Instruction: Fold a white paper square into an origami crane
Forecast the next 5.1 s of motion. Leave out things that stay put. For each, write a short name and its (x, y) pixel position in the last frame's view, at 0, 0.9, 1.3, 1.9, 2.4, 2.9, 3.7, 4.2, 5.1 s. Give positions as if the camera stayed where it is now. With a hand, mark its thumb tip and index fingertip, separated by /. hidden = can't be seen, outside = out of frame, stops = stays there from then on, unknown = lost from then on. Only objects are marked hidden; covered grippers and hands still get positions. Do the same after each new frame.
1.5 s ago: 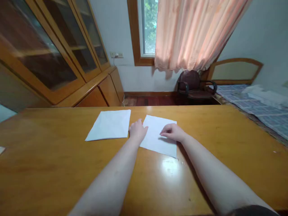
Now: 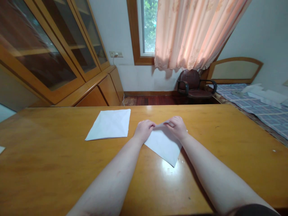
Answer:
white paper square: (165, 142) (165, 135) (158, 124) (161, 122) (165, 123) stops
left hand: (153, 127)/(156, 127) (150, 125)/(150, 125) (144, 121)/(144, 122) (153, 125)/(153, 118) (153, 131)/(158, 123) (160, 134)/(159, 125) (157, 133)/(158, 125) (159, 134)/(159, 125) (159, 135)/(157, 124)
right hand: (164, 124)/(165, 125) (177, 116)/(175, 114) (162, 129)/(160, 127) (161, 133)/(158, 124) (164, 123)/(159, 124) (171, 117)/(169, 117) (164, 124)/(162, 123) (161, 131)/(159, 124) (164, 126)/(158, 126)

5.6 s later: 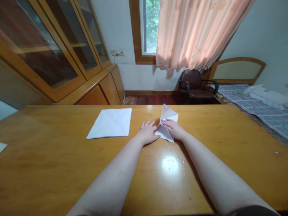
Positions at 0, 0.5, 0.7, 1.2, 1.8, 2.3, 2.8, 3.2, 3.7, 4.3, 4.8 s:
left hand: (161, 137)/(160, 126) (164, 138)/(170, 140) (168, 146)/(173, 141) (162, 135)/(163, 131) (161, 136)/(158, 122) (157, 133)/(158, 122) (159, 136)/(158, 122) (162, 138)/(158, 122) (163, 139)/(159, 124) (162, 138)/(164, 129) (160, 134)/(163, 134)

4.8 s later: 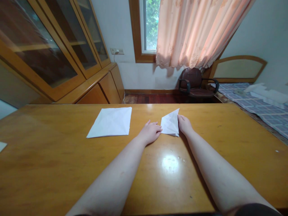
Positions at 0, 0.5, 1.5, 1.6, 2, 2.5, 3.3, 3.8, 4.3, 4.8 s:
white paper square: (171, 124) (168, 123) (167, 124) (166, 125) (166, 127) (165, 125) (165, 125) (164, 126) (164, 127) (159, 125)
left hand: (160, 133)/(163, 133) (162, 133)/(163, 131) (160, 133)/(159, 126) (160, 132)/(158, 124) (157, 129)/(156, 120) (158, 128)/(156, 121) unknown
right hand: (177, 116)/(173, 120) (170, 121)/(171, 121) (166, 126)/(167, 127) (166, 128)/(165, 128) (165, 130)/(162, 125) (168, 130)/(162, 125) (172, 124)/(168, 123) (170, 124)/(169, 120) (174, 118)/(171, 117) (168, 122)/(165, 122)

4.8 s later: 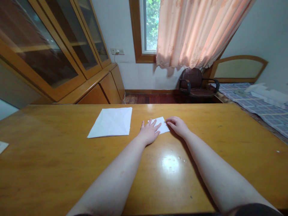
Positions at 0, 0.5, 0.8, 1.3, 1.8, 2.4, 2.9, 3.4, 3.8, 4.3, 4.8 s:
white paper square: (160, 125) (160, 129) (160, 129) (160, 129) (160, 129) (163, 134) (165, 137) (166, 137) (166, 137) (166, 137) (166, 134)
left hand: (160, 132)/(161, 124) (163, 133)/(164, 124) (160, 131)/(157, 121) (151, 125)/(150, 119) (151, 124)/(150, 119) (156, 123)/(157, 124) (157, 125)/(158, 126) (157, 123)/(157, 127) (157, 124)/(157, 127) (156, 124)/(157, 127) (156, 123)/(157, 125)
right hand: (168, 122)/(165, 122) (163, 129)/(160, 121) (162, 131)/(160, 121) (162, 133)/(159, 122) (162, 133)/(159, 122) (164, 126)/(162, 122) (164, 126)/(165, 128) (164, 126)/(165, 128) (164, 126)/(165, 128) (164, 126)/(165, 128) (165, 124)/(166, 126)

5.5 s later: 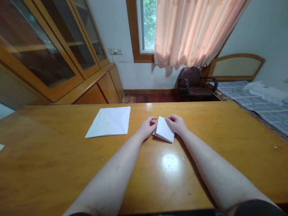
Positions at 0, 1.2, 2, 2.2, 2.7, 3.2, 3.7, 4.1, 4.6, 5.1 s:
white paper square: (164, 130) (159, 122) (160, 122) (160, 123) (159, 122) (159, 129) (158, 127) (160, 132) stops
left hand: (157, 124)/(157, 120) (153, 119)/(150, 120) (155, 124)/(157, 121) (156, 124)/(158, 122) (155, 120)/(155, 121) (154, 121)/(153, 114) (153, 120)/(152, 115) (157, 124)/(158, 120) (156, 123)/(156, 117) (152, 119)/(155, 120)
right hand: (166, 119)/(166, 122) (166, 119)/(164, 116) (165, 124)/(162, 121) (164, 126)/(161, 123) (165, 120)/(165, 120) (164, 122)/(162, 119) (165, 122)/(164, 118) (162, 128)/(162, 123) (161, 127)/(165, 128) (162, 125)/(166, 126)

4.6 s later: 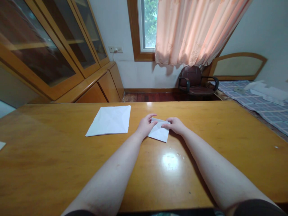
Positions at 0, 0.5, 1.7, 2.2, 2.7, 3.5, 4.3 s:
white paper square: (159, 130) (160, 130) (158, 130) (161, 123) (162, 119) (162, 123) (161, 125)
left hand: (157, 122)/(156, 116) (153, 118)/(155, 118) (157, 121)/(152, 126) (154, 119)/(152, 123) (151, 117)/(151, 119) (163, 138)/(162, 124) (159, 125)/(158, 129)
right hand: (162, 126)/(166, 127) (162, 124)/(166, 125) (162, 127)/(165, 127) (165, 119)/(167, 121) (168, 116)/(170, 118) (167, 121)/(168, 119) (164, 120)/(165, 125)

